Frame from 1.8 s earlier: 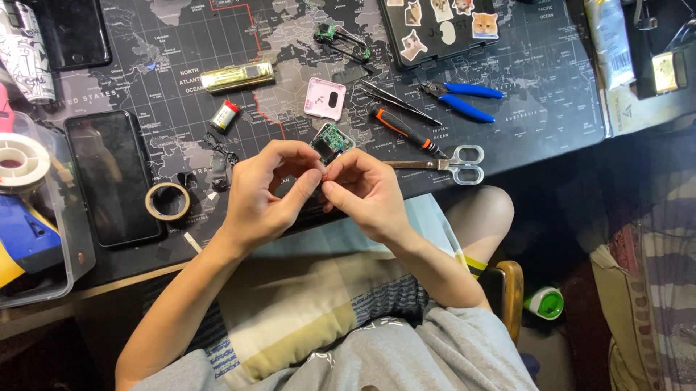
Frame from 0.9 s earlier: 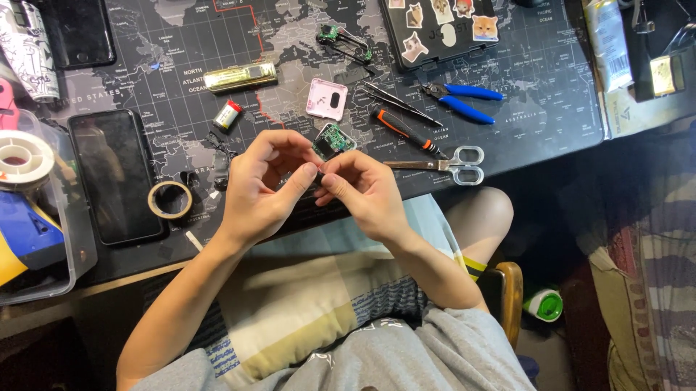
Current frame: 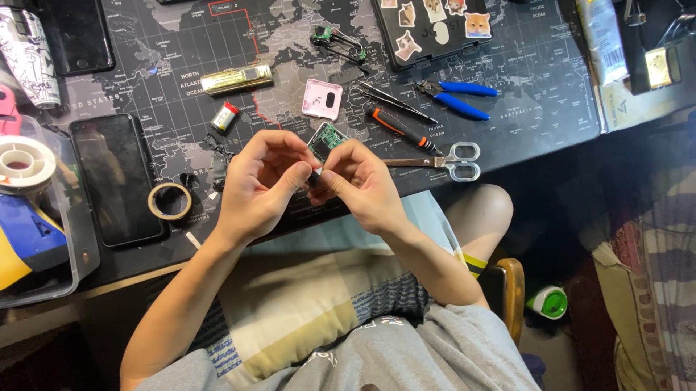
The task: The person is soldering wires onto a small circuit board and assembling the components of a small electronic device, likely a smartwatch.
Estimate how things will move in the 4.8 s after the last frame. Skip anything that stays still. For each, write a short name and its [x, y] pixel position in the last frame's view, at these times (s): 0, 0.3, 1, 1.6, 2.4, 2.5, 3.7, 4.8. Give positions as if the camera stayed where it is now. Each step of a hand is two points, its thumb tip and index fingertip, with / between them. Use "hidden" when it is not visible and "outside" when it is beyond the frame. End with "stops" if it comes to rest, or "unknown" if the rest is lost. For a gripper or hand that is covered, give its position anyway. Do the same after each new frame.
small silver and yellow battery: [315, 175] [311, 171] [313, 158] [315, 145] [315, 147] stops
left hand: [310, 165]/[305, 147] [304, 154]/[298, 138] [306, 151]/[296, 132] [300, 145]/[309, 143] [302, 137]/[302, 143] [308, 140]/[304, 140] [319, 152]/[317, 154] [311, 147]/[314, 142]
right hand: [321, 172]/[323, 166] [322, 181]/[319, 165] [320, 158]/[315, 151] [321, 149]/[320, 138] [322, 149]/[323, 132] [322, 150]/[322, 134] [325, 146]/[326, 140] [321, 150]/[322, 141]

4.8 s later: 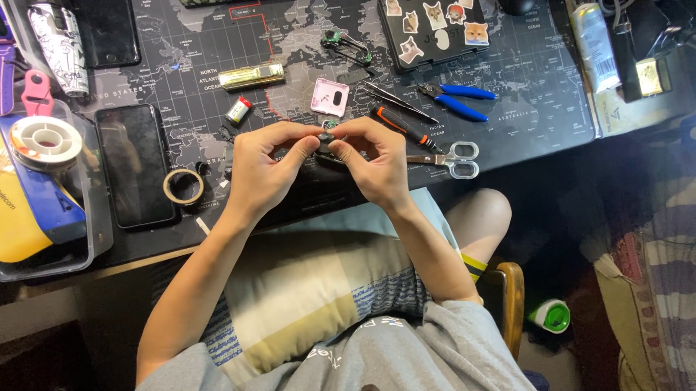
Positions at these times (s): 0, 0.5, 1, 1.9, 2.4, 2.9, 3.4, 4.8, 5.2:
small silver and yellow battery: [324, 140] [310, 169] [305, 176] stops
roll of black tape: [184, 186] [184, 186] [184, 186] hidden hidden [187, 181] [228, 193] [234, 203] [230, 206]
scissors with clear handles: [440, 160] [440, 160] [440, 160] [440, 160] [440, 160] [440, 160] [440, 160] [443, 156] [343, 176]
left hand: [319, 137]/[322, 132] [298, 181]/[302, 176] [289, 168]/[300, 170] [245, 172]/[221, 163] [190, 161]/[185, 161] [211, 191]/[175, 167] [241, 194]/[245, 169] [246, 190]/[239, 185] [261, 205]/[241, 185]
right hand: [328, 141]/[329, 132] [324, 183]/[308, 180] [319, 186]/[304, 187] [348, 188]/[331, 190] [348, 189]/[329, 189] [311, 199]/[290, 199] [343, 200]/[328, 196] [466, 175]/[464, 164] [370, 200]/[371, 178]

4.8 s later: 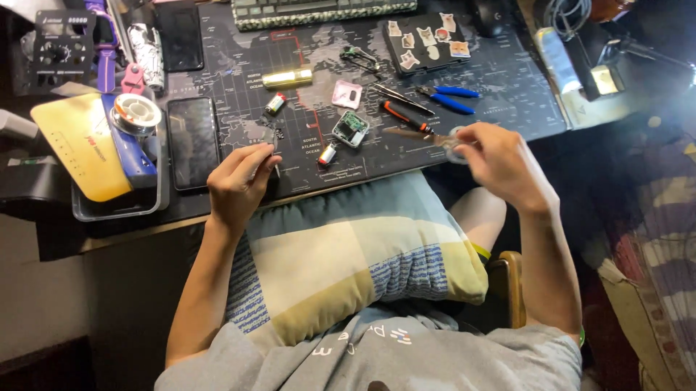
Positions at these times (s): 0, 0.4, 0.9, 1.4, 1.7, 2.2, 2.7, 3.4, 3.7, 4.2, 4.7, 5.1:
small silver and yellow battery: [327, 155] [327, 155] [327, 155] [327, 155] [327, 155] [327, 155] [327, 155] [321, 155] [322, 150] [343, 140] [339, 143] [337, 143]
roll of black tape: [270, 165] [267, 167] [269, 166] [262, 164] [258, 157] [248, 155] stops
scissors with clear handles: [437, 138] [356, 152] [327, 154] [340, 151] [413, 151] [420, 142] [427, 144] stops
piece of black tape: hidden hidden hidden hidden hidden hidden [346, 158] [366, 151] [364, 149] [348, 147] [342, 145] [339, 144]
left hand: [280, 155]/[275, 149] [292, 167]/[277, 149] [292, 171]/[280, 147] [282, 162]/[270, 135] [267, 161]/[268, 132] [318, 174]/[316, 134] [349, 183]/[349, 140] [334, 151]/[322, 139] [335, 149]/[330, 140] [342, 144]/[339, 135] [337, 146]/[338, 136] [336, 145]/[336, 136]
right hand: [457, 149]/[455, 140] [379, 165]/[379, 146] [349, 160]/[347, 142] [361, 149]/[359, 138] [427, 153]/[425, 139] [421, 140]/[418, 140] [350, 159]/[347, 156] [373, 148]/[369, 151] [367, 148]/[365, 149] [356, 143]/[352, 145] [346, 140]/[343, 141] [345, 142]/[343, 141]

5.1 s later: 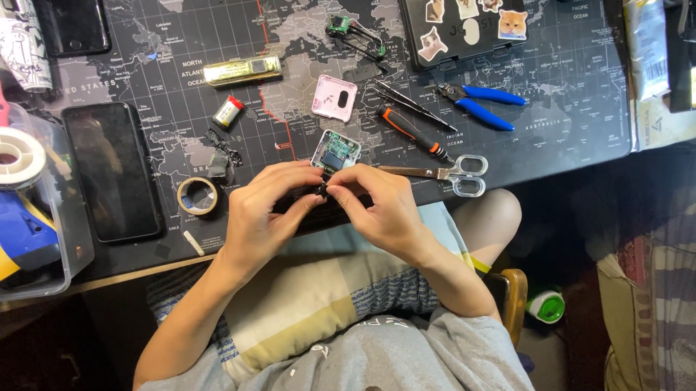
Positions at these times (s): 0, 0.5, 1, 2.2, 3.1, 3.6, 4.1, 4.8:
roll of black tape: [197, 195] [197, 195] [197, 195] [197, 195] [197, 195] [197, 195] [197, 200] [234, 255]
left hand: [319, 192]/[319, 182] [327, 197]/[322, 181] [318, 189]/[322, 179] [316, 182]/[319, 172] [315, 179]/[314, 164] [299, 190]/[299, 175] [220, 213]/[194, 181] [246, 274]/[238, 232]
right hand: [332, 184]/[329, 184] [330, 183]/[330, 182] [330, 184]/[331, 175] [326, 177]/[323, 171] [331, 180]/[317, 176] [324, 185]/[323, 182] [329, 179]/[327, 179] [330, 190]/[330, 187]

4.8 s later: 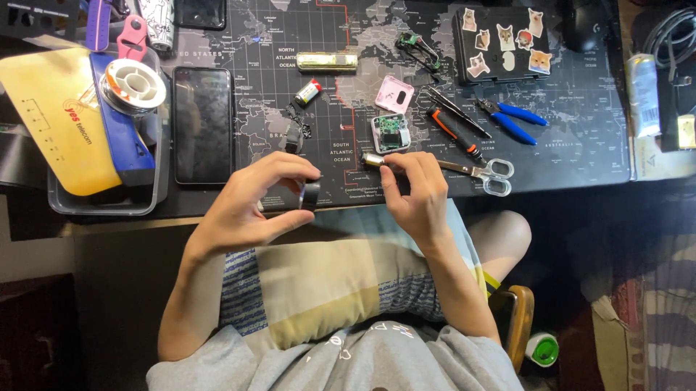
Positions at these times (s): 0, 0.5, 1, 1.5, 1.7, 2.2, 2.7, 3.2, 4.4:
roll of black tape: [308, 195] [334, 219] [335, 235] [346, 254] [346, 256] [344, 279] [348, 289] [334, 292] [356, 258]
left hand: [313, 216]/[316, 175] [338, 238]/[338, 197] [340, 253]/[342, 218] [346, 266]/[355, 238] [348, 266]/[355, 237] [350, 282]/[361, 263] [356, 288]/[352, 265] [338, 279]/[343, 267] [355, 262]/[364, 243]
right hand: [385, 163]/[385, 161] [343, 234]/[343, 209] [349, 244]/[351, 234] [362, 246]/[360, 248] [361, 254]/[356, 246] [359, 268]/[358, 268] [364, 277]/[361, 278] [351, 302]/[351, 296] [382, 268]/[377, 248]

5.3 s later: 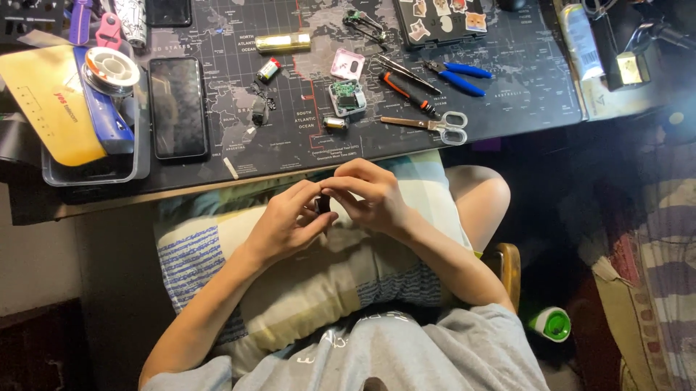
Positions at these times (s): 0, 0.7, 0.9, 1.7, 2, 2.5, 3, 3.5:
roll of black tape: [322, 203] [320, 205] [326, 199] [351, 203] [352, 206] [295, 162] [250, 127] [250, 127]
scissors with clear handles: [432, 125] [436, 127] [436, 127] [414, 204] [417, 208] [478, 149] [494, 118] [502, 109]
piece of black tape: hidden hidden hidden hidden [357, 187] [287, 119] [330, 134] [368, 152]
left hand: [333, 214]/[328, 195] [331, 224]/[333, 184] [337, 219]/[339, 176] [364, 223]/[369, 178] [365, 225]/[373, 180] [284, 159]/[290, 108] [325, 160]/[335, 134] [350, 160]/[366, 147]
right hand: [325, 185]/[322, 187] [449, 129]/[447, 116] [456, 136]/[458, 128] [440, 222]/[441, 206] [436, 218]/[441, 212] [491, 166]/[498, 158] [487, 123]/[488, 120] [379, 144]/[371, 140]

